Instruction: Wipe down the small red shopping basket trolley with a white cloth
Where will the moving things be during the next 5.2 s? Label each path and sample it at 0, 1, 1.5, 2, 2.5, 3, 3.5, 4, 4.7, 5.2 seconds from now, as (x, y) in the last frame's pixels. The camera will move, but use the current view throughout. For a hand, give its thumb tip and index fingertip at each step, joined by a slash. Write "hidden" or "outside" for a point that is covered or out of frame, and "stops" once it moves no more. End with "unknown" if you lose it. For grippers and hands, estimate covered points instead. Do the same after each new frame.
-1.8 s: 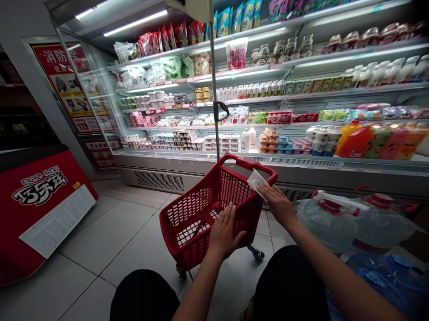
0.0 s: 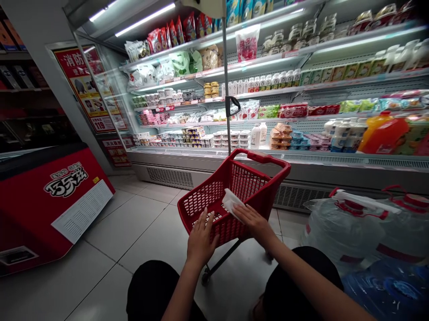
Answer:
small red shopping trolley: (231, 203) (229, 200) (229, 199) (229, 197) (231, 197) (234, 196) (237, 195) (233, 196) (223, 193) (225, 198)
white cloth: (232, 202) (240, 196) (234, 206) (228, 227) (231, 226) (242, 212) (242, 222) (264, 213) (255, 209) (270, 204)
left hand: (215, 233)/(214, 212) (217, 235)/(212, 211) (227, 236)/(221, 214) (225, 233)/(222, 212) (226, 234)/(226, 213) (214, 222)/(217, 207) (232, 228)/(237, 210) (242, 233)/(246, 213) (241, 225)/(243, 201) (225, 217)/(235, 197)
right hand: (247, 221)/(232, 209) (250, 212)/(237, 199) (250, 219)/(235, 210) (238, 241)/(224, 234) (240, 240)/(227, 229) (258, 225)/(244, 215) (247, 237)/(235, 224) (272, 233)/(261, 216) (263, 226)/(254, 209) (277, 223)/(271, 208)

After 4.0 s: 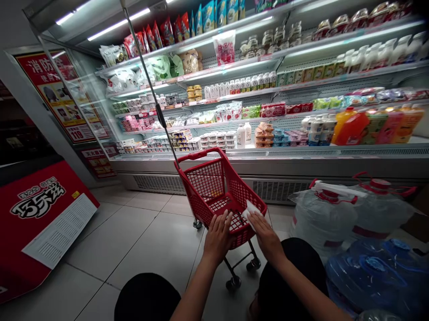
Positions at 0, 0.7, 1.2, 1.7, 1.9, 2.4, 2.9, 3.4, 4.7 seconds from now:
small red shopping trolley: (220, 198) (211, 196) (212, 201) (214, 204) (215, 205) (214, 205) stops
white cloth: (250, 211) (242, 208) (255, 202) (248, 203) (260, 204) (260, 203) (243, 201) (238, 198) (233, 194)
left hand: (231, 234)/(233, 214) (230, 226)/(229, 202) (214, 220)/(222, 199) (226, 222)/(233, 202) (229, 223)/(236, 202) (228, 224)/(235, 203) (228, 224)/(231, 202) (218, 218)/(220, 199) (192, 206)/(180, 192)
right hand: (259, 231)/(246, 215) (251, 224)/(240, 209) (263, 220)/(256, 206) (257, 219)/(246, 204) (263, 215)/(257, 202) (262, 213)/(257, 201) (247, 216)/(241, 203) (238, 211)/(232, 200) (234, 204)/(229, 195)

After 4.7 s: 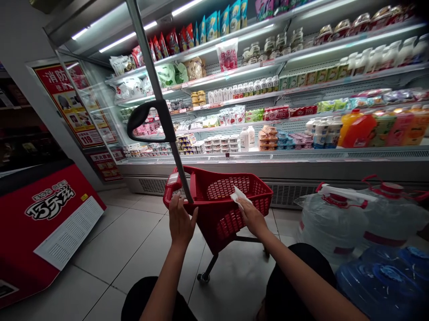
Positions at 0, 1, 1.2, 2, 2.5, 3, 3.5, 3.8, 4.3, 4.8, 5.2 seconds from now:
small red shopping trolley: (219, 205) (220, 198) (219, 198) (218, 196) (226, 196) (225, 196) (229, 195) (230, 194) (230, 195) (227, 197) (225, 195)
white cloth: (239, 197) (203, 197) (201, 194) (226, 188) (234, 180) (224, 180) (221, 178) (249, 174) (238, 176) (244, 177) (251, 170)
left hand: (198, 209)/(187, 195) (195, 210)/(199, 187) (195, 211)/(197, 187) (207, 207)/(200, 181) (226, 205)/(224, 180) (207, 202)/(208, 181) (218, 203)/(219, 187) (216, 204)/(219, 186) (224, 205)/(233, 184) (236, 209)/(240, 187) (235, 202)/(235, 180)
right hand: (240, 207)/(235, 198) (200, 218)/(195, 203) (201, 217)/(194, 203) (230, 202)/(223, 190) (229, 192)/(225, 181) (224, 195)/(218, 185) (218, 190)/(213, 181) (250, 193)/(244, 180) (240, 195)/(236, 181) (239, 199)/(242, 183) (249, 185)/(245, 174)

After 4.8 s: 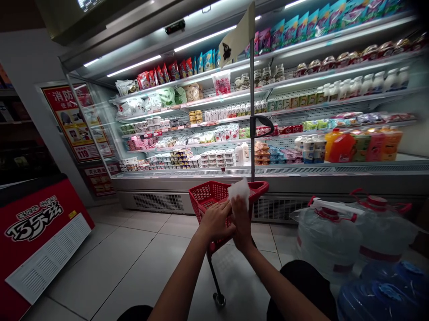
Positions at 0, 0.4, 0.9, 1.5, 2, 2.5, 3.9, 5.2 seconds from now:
small red shopping trolley: (223, 212) (221, 211) (214, 211) (207, 213) (205, 214) (200, 220) (203, 226) (213, 225)
white cloth: (239, 193) (246, 185) (229, 199) (247, 186) (235, 193) (233, 199) (238, 205) (250, 195)
left hand: (233, 225)/(236, 202) (231, 217)/(231, 195) (232, 210)/(224, 193) (234, 212)/(235, 202) (227, 212)/(230, 197) (235, 220)/(227, 192) (234, 218)/(233, 203) (226, 234)/(229, 215)
right hand: (235, 214)/(237, 198) (245, 200)/(240, 189) (231, 223)/(224, 209) (244, 195)/(244, 184) (235, 213)/(232, 199) (234, 216)/(228, 208) (244, 204)/(238, 203) (260, 213)/(245, 202)

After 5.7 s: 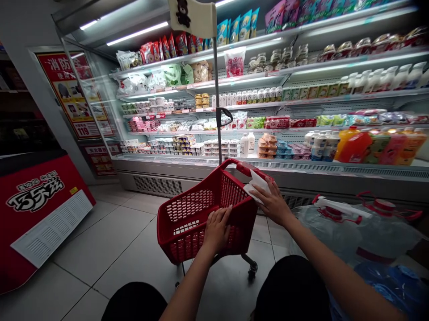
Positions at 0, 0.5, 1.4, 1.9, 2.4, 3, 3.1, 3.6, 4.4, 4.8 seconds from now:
small red shopping trolley: (211, 216) (212, 214) (216, 215) (216, 213) (216, 214) (218, 210) (218, 210) (218, 210) (221, 213) (221, 212)
white cloth: (256, 185) (247, 192) (253, 188) (256, 186) (233, 203) (229, 205) (231, 205) (238, 199) (227, 212) (232, 207)
left hand: (227, 226)/(232, 207) (226, 226)/(231, 207) (217, 229)/(215, 211) (215, 231)/(213, 212) (215, 232)/(213, 212) (225, 233)/(223, 211) (224, 233)/(222, 211) (227, 233)/(226, 211) (222, 236)/(220, 216) (221, 234)/(219, 214)
right hand: (257, 201)/(249, 191) (257, 206)/(249, 194) (253, 205)/(247, 191) (259, 203)/(253, 189) (244, 220)/(233, 208) (236, 222)/(228, 209) (242, 219)/(232, 207) (243, 216)/(236, 202) (241, 227)/(228, 215) (240, 225)/(230, 211)

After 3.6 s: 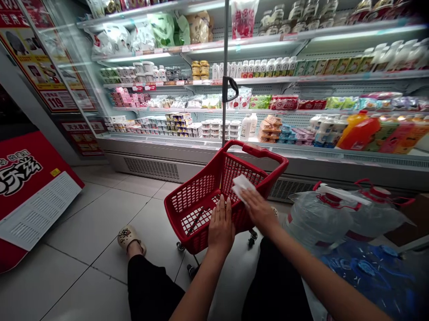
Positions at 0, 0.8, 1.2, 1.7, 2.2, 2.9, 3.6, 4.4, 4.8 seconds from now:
white cloth: (242, 186) (230, 200) (236, 194) (252, 183) (258, 180) (226, 201) (226, 201) (214, 210) (233, 196)
left hand: (230, 221)/(229, 199) (224, 224)/(222, 204) (223, 222)/(222, 202) (223, 224)/(224, 203) (220, 227)/(226, 207) (213, 227)/(214, 208) (221, 227)/(221, 207) (220, 228)/(216, 207) (215, 226)/(209, 206)
right hand: (247, 204)/(240, 190) (244, 216)/(232, 204) (243, 213)/(234, 199) (256, 204)/(249, 189) (270, 195)/(260, 181) (242, 217)/(227, 207) (237, 221)/(221, 210) (228, 229)/(215, 215) (240, 214)/(233, 199)

